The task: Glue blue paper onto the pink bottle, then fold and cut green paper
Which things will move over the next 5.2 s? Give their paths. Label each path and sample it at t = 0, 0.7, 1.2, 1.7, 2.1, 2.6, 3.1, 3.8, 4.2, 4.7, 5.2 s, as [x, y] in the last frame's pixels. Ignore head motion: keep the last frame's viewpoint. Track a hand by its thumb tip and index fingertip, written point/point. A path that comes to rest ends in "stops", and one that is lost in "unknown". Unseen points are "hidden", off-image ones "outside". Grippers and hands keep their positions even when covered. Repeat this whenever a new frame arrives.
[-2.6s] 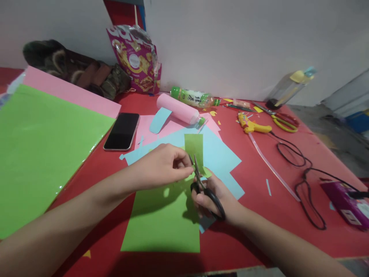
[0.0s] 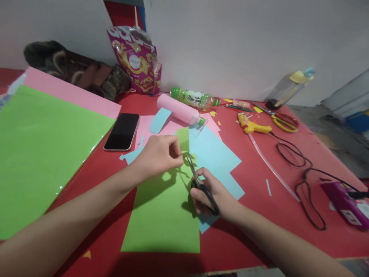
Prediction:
black-handled scissors: [198, 184] [198, 184] [198, 183] [200, 183] [201, 182] [203, 184] [204, 180] stops
small green paper strip: [184, 148] [188, 148] [186, 150] [192, 146] [197, 144] [201, 152] [199, 148] [197, 148] stops
left hand: [180, 157]/[178, 158] [183, 156]/[181, 155] [183, 159]/[179, 155] [189, 157]/[188, 155] [192, 154]/[190, 151] [195, 161]/[186, 157] [198, 161]/[187, 157] stops
right hand: [189, 188]/[196, 182] [187, 190]/[196, 183] [187, 192]/[196, 182] [191, 188]/[199, 180] [193, 187]/[199, 179] [197, 189]/[199, 179] [199, 188]/[201, 177] [200, 186]/[202, 177] [201, 187]/[201, 177] [200, 185]/[201, 177] [198, 186]/[202, 177]

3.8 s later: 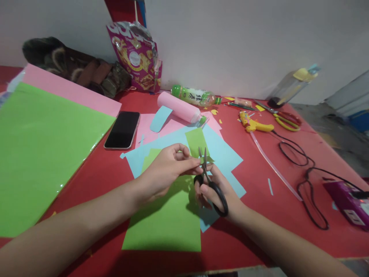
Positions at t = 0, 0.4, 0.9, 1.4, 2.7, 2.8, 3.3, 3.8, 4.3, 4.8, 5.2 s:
small green paper strip: [198, 147] [198, 147] [197, 147] [197, 147] [203, 150] [204, 149] [208, 153] [211, 152] [211, 151] [210, 151] [208, 150]
left hand: [202, 160]/[188, 158] [202, 160]/[188, 159] [201, 160]/[188, 158] [201, 160]/[189, 157] [193, 162]/[187, 153] [193, 162]/[188, 152] [193, 160]/[188, 152] [201, 162]/[198, 166] [200, 162]/[197, 168] [200, 166]/[197, 171] [197, 166]/[194, 172]
right hand: [202, 186]/[204, 176] [203, 186]/[203, 176] [202, 184]/[202, 175] [200, 185]/[204, 176] [197, 190]/[201, 180] [196, 190]/[201, 180] [197, 190]/[201, 179] [198, 187]/[203, 178] [198, 187]/[203, 178] [200, 189]/[203, 178] [198, 190]/[202, 180]

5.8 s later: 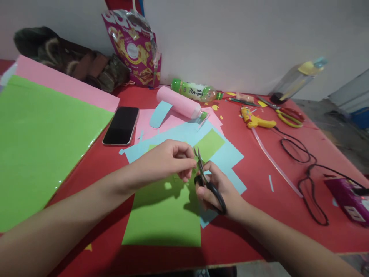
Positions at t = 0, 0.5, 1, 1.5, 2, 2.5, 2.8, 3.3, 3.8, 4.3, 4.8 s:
small green paper strip: [208, 147] [208, 150] [208, 149] [208, 152] [207, 152] [207, 153] [206, 153] [205, 153] [203, 155] [186, 161] [186, 161]
left hand: [197, 164]/[191, 168] [197, 161]/[192, 167] [197, 160]/[192, 166] [195, 160]/[192, 166] [194, 159]/[191, 165] [194, 158]/[190, 163] [193, 157]/[190, 162] [193, 157]/[189, 161] [192, 155]/[189, 160] stops

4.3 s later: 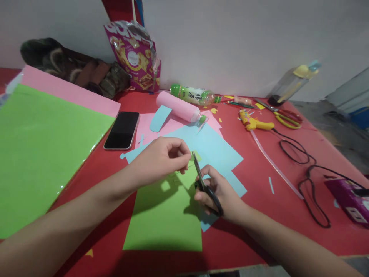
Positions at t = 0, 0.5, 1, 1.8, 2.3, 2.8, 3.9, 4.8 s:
black-handled scissors: [202, 183] [202, 183] [201, 184] [203, 181] [209, 177] [214, 173] [217, 169] [222, 163]
tiny green paper cutout: [192, 156] [192, 156] [191, 157] [188, 153] [194, 170] [196, 173] [182, 162] hidden
left hand: [191, 158]/[188, 163] [190, 157]/[188, 162] [191, 156]/[187, 161] [189, 151]/[186, 155] [194, 169]/[191, 168] [192, 169]/[193, 166] [180, 161]/[177, 155] [187, 168]/[182, 158]
right hand: [195, 195]/[202, 182] [193, 196]/[202, 182] [193, 197]/[201, 183] [199, 186]/[202, 178] [197, 179]/[204, 171] [202, 175]/[210, 167] [203, 172]/[215, 163] [207, 165]/[221, 158]

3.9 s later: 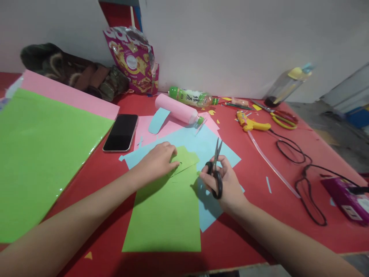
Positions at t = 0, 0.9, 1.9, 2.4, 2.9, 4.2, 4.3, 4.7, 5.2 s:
black-handled scissors: [214, 169] [219, 164] [218, 166] stops
small green paper strip: [185, 163] [187, 163] [200, 163] [200, 166] [200, 169] stops
left hand: [178, 163]/[175, 156] [185, 169]/[181, 159] [204, 175]/[194, 170] [198, 167]/[192, 179] [198, 172]/[190, 177] [200, 171]/[188, 175] [200, 168]/[190, 175] [203, 169]/[190, 174] [201, 166]/[187, 173]
right hand: [200, 173]/[212, 163] [204, 166]/[218, 158] [205, 169]/[217, 158] [203, 170]/[217, 159] stops

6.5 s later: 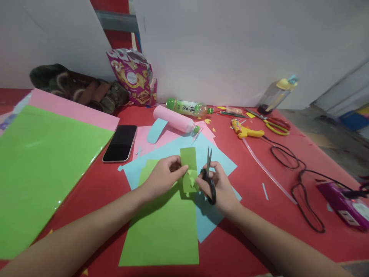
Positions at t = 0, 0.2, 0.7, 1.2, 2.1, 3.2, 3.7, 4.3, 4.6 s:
black-handled scissors: [208, 176] [200, 186] [198, 189] [199, 188] [199, 189] [198, 189] [196, 191] [193, 196] [193, 197]
small green paper strip: [189, 169] [183, 161] [183, 162] [183, 161] [188, 165] [186, 166] [184, 168] [180, 171] [180, 171]
left hand: [189, 167]/[185, 171] [183, 158]/[178, 163] [184, 160]/[181, 164] [181, 161]/[175, 167] [189, 167]/[187, 170] [186, 167]/[182, 171] [180, 170]/[170, 172] [175, 176]/[161, 174] [174, 176]/[161, 174]
right hand: [195, 179]/[205, 170] [189, 189]/[198, 180] [186, 192]/[196, 186] [188, 194]/[197, 183] [187, 192]/[196, 183] [185, 193]/[196, 184] [184, 198]/[194, 188] [183, 206]/[192, 192] [182, 207]/[191, 194]

